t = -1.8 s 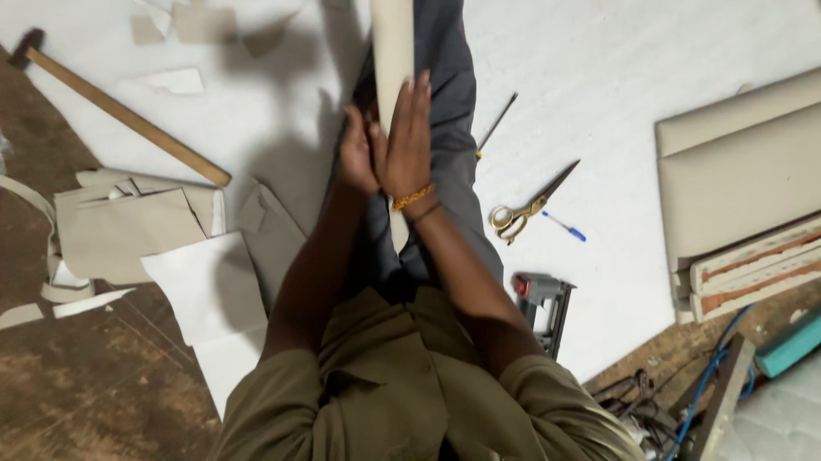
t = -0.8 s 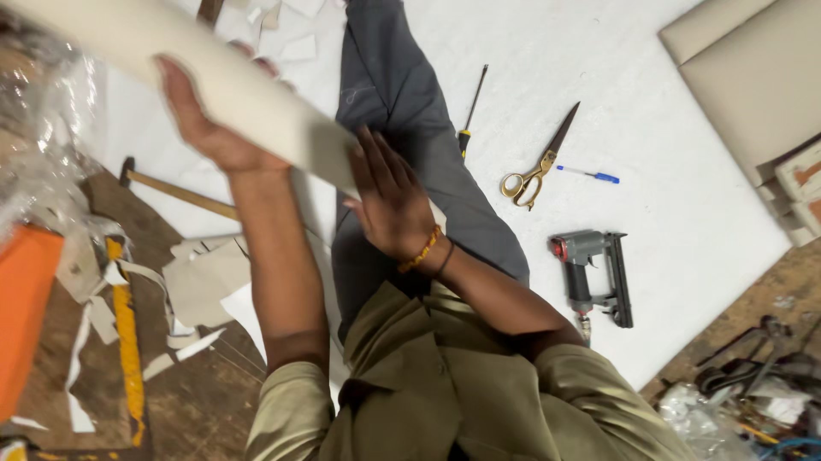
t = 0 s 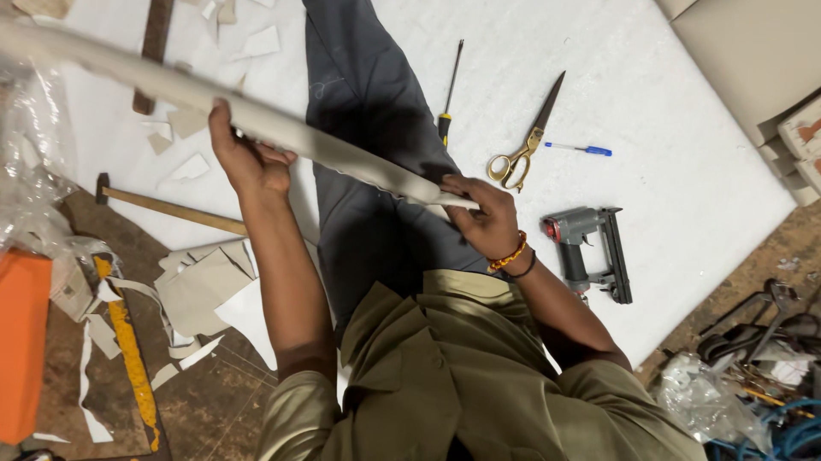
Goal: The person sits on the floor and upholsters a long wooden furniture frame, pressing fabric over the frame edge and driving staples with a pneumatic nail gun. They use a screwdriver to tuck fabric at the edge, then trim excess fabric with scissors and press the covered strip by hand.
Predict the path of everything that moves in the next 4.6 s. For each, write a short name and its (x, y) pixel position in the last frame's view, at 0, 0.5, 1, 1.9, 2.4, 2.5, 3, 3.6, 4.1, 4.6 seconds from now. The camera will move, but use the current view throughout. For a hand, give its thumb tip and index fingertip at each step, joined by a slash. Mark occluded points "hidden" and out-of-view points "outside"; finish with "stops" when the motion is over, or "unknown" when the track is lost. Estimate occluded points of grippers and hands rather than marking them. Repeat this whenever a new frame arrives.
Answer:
long beige upholstered wooden strip: (237, 115) (343, 120) (352, 115) (381, 148) (377, 149) (373, 142) (365, 134) (352, 135) (360, 124) (370, 114)
brass-handled tailor's scissors: (531, 141) (531, 141) (534, 142) (565, 298) (523, 305) (515, 295) (512, 281) (535, 278) (543, 215) (544, 173)
long beige fabric offcut: hidden hidden hidden hidden hidden hidden hidden hidden (485, 160) (513, 144)
left hand: (217, 99)/(245, 101) (322, 102)/(294, 87) (319, 89)/(305, 70) (453, 247)/(444, 231) (446, 245)/(439, 233) (446, 241)/(442, 235) (452, 244)/(448, 240) (428, 204)/(423, 197) (467, 153)/(470, 148) (495, 137)/(501, 131)
right hand: (447, 204)/(447, 184) (453, 247)/(453, 237) (502, 160)/(517, 156) (596, 339)/(579, 346) (545, 341)/(542, 344) (537, 328)/(532, 332) (524, 310)/(534, 329) (544, 316)/(566, 318) (540, 248)/(585, 238) (554, 192)/(590, 191)

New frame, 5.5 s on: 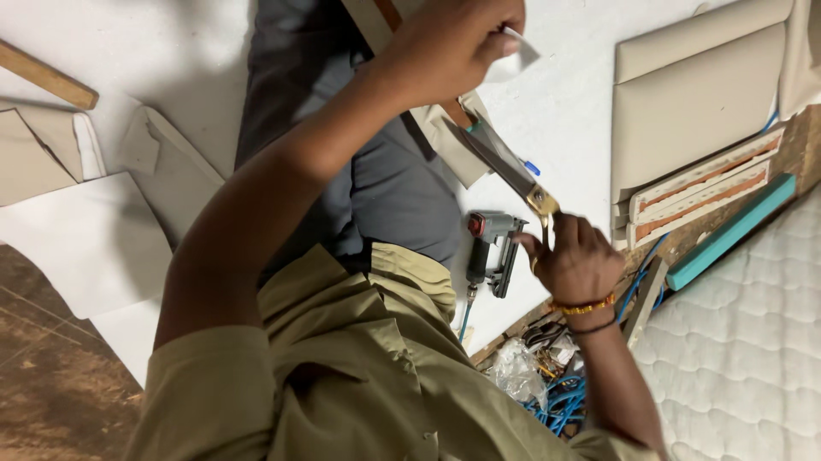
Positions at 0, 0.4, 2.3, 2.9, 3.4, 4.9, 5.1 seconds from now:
long beige upholstered wooden strip: (391, 19) (391, 19) (391, 19) (391, 19) (391, 19) (411, 32) (408, 29)
brass-handled tailor's scissors: (538, 199) (506, 129) (484, 68) (474, 56) (559, 209) (522, 202) (521, 202)
long beige fabric offcut: (513, 56) (548, 71) outside hidden hidden hidden hidden
left hand: (514, 43)/(506, 34) (542, 63)/(539, 52) outside unknown
right hand: (514, 234)/(560, 232) (489, 177)/(537, 171) (472, 112)/(514, 102) (473, 95)/(500, 94) (555, 248)/(538, 246) (535, 232)/(541, 241) (532, 232)/(541, 245)

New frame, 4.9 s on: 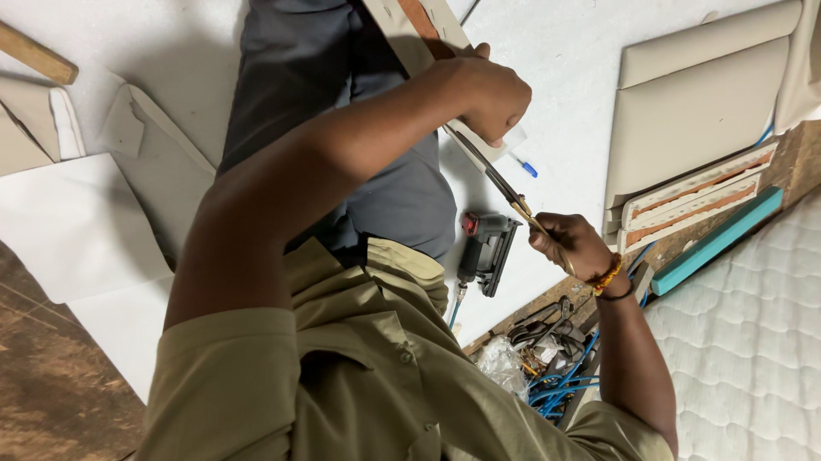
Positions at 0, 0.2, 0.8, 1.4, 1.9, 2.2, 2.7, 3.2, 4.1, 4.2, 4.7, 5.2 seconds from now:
long beige upholstered wooden strip: (417, 23) (413, 20) (412, 12) (407, 7) outside outside outside outside outside outside (322, 19) (349, 47)
brass-handled tailor's scissors: (518, 205) (517, 204) (513, 209) (495, 254) (430, 206) (422, 197) (471, 225) (501, 203) (491, 184) (493, 190) (486, 218) (460, 299)
small pointed fabric scrap: hidden hidden hidden hidden (433, 133) (429, 138) (307, 132) (301, 135) stops
left hand: (486, 140)/(484, 136) (486, 141)/(485, 136) (483, 138)/(480, 135) (462, 111)/(469, 104) (401, 145)/(409, 143) (399, 154)/(405, 154) (292, 108)/(292, 88) outside outside (304, 16)/(310, 9) (354, 79)/(359, 65) (413, 226)/(394, 215)
right hand: (529, 236)/(534, 245) (526, 236)/(534, 248) (515, 241)/(529, 248) (525, 292)/(487, 297) (472, 232)/(430, 257) (458, 224)/(426, 251) (500, 254)/(459, 264) (502, 215)/(477, 229) (489, 195)/(463, 210) (489, 203)/(464, 221) (485, 237)/(464, 254) (476, 332)/(457, 338)

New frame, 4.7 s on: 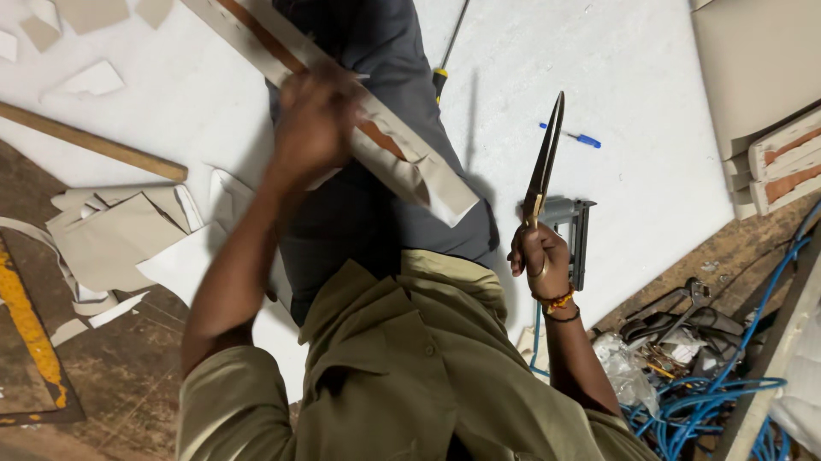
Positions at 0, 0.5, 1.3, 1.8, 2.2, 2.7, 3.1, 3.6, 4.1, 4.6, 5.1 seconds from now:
long beige upholstered wooden strip: (308, 79) (324, 98) (338, 102) (332, 95) (330, 92) (324, 85) (316, 73) (303, 68) (267, 47) stops
brass-handled tailor's scissors: (534, 207) (522, 298) (473, 280) (468, 273) (471, 275) (516, 238) (502, 216) (497, 193) (502, 203) (478, 174) (470, 161)
long beige fabric offcut: hidden hidden hidden hidden hidden (436, 170) (459, 173) (470, 174) (484, 139) (502, 126) (500, 115)
left hand: (360, 114)/(361, 101) (438, 233)/(415, 227) (423, 231)/(425, 224) (428, 233)/(426, 225) (422, 221)/(420, 219) (443, 157)/(439, 150) (463, 167)/(456, 157) (470, 159)/(471, 156) (491, 131)/(484, 118) (505, 117)/(491, 110) (501, 108)/(493, 96)
right hand: (533, 229)/(519, 250) (541, 331)/(528, 340) (511, 317)/(480, 310) (491, 296)/(484, 317) (481, 302)/(486, 316) (509, 274)/(539, 257) (498, 251)/(537, 235) (498, 218)/(532, 215) (491, 242)/(533, 226) (464, 219)/(512, 205) (467, 192)/(500, 185)

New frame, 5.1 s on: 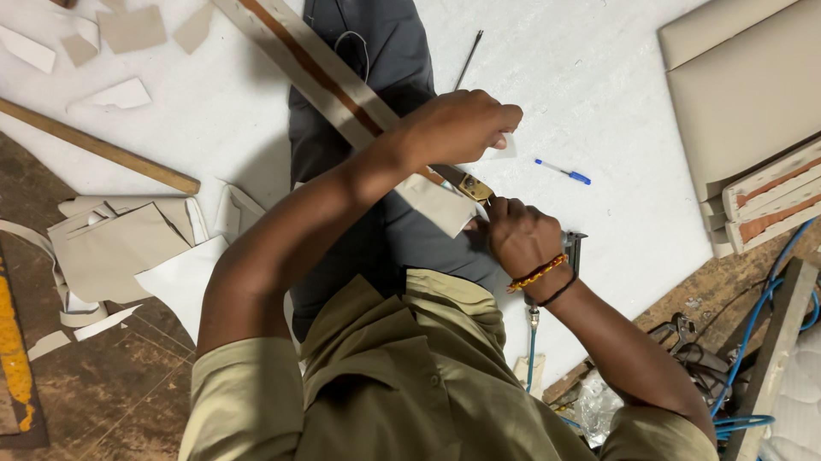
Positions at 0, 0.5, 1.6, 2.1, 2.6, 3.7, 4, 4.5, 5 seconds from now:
long beige upholstered wooden strip: (313, 69) (313, 69) (313, 69) (313, 69) (313, 69) (350, 106) (355, 105) (351, 99) (351, 87)
brass-handled tailor's scissors: (473, 188) (458, 175) (453, 145) (450, 145) (510, 166) (512, 268) (515, 266) (517, 271) (474, 291)
long beige fabric offcut: (503, 147) (504, 134) (488, 73) (500, 77) hidden hidden hidden hidden hidden
left hand: (504, 141)/(498, 131) (507, 130)/(501, 119) (492, 65)/(485, 52) (508, 68)/(500, 53) (224, 49)/(219, 41) (463, 207)/(452, 201) (464, 205)/(459, 201) (475, 204)/(464, 196) (427, 167)/(421, 165)
right hand: (469, 217)/(501, 212) (481, 208)/(486, 198) (466, 165)/(483, 170) (460, 164)/(481, 163) (510, 198)/(530, 214) (529, 303)/(536, 305) (532, 294)/(534, 301) (532, 305)/(534, 310) (525, 310)/(488, 339)

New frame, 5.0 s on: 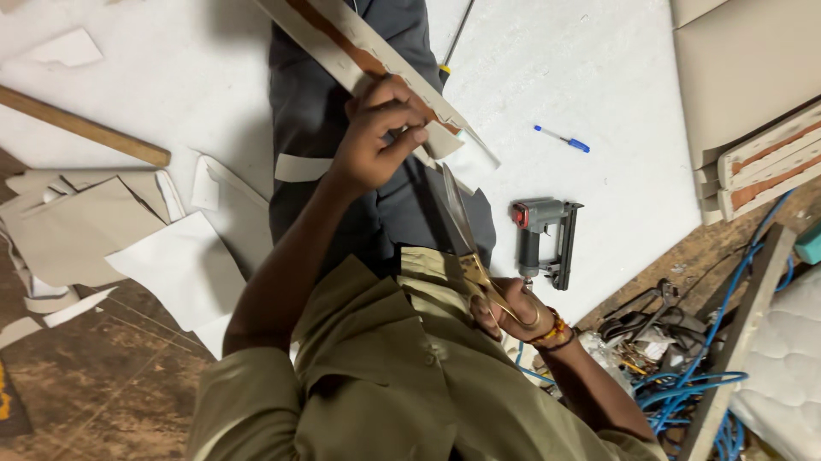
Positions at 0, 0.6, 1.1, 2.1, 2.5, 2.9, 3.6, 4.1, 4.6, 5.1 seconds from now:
long beige upholstered wooden strip: (340, 41) (316, 27) (310, 38) (285, 21) (254, 29) (270, 54) (262, 51) (310, 110) (319, 150) (317, 144)
brass-handled tailor's scissors: (472, 265) (432, 232) (478, 239) (496, 136) stops
small beige fabric scrap: (430, 150) (403, 168) (266, 76) (220, 132) stops
left hand: (425, 135)/(419, 133) (399, 173)/(391, 167) (264, 74)/(244, 54) (404, 159)/(421, 135) (374, 153)/(400, 136) (385, 159)/(408, 139) (391, 169)/(401, 157) (432, 266)/(439, 215) (448, 256)/(457, 245) (451, 245)/(455, 234)
right hand: (524, 283)/(486, 312) (474, 244)/(452, 282) (499, 271)/(483, 285) (476, 164)/(485, 157) (475, 158)/(467, 151) (453, 157)/(434, 162) (409, 175)/(420, 180) (440, 241)/(449, 230) (475, 269)/(486, 251) (476, 258)/(484, 248)

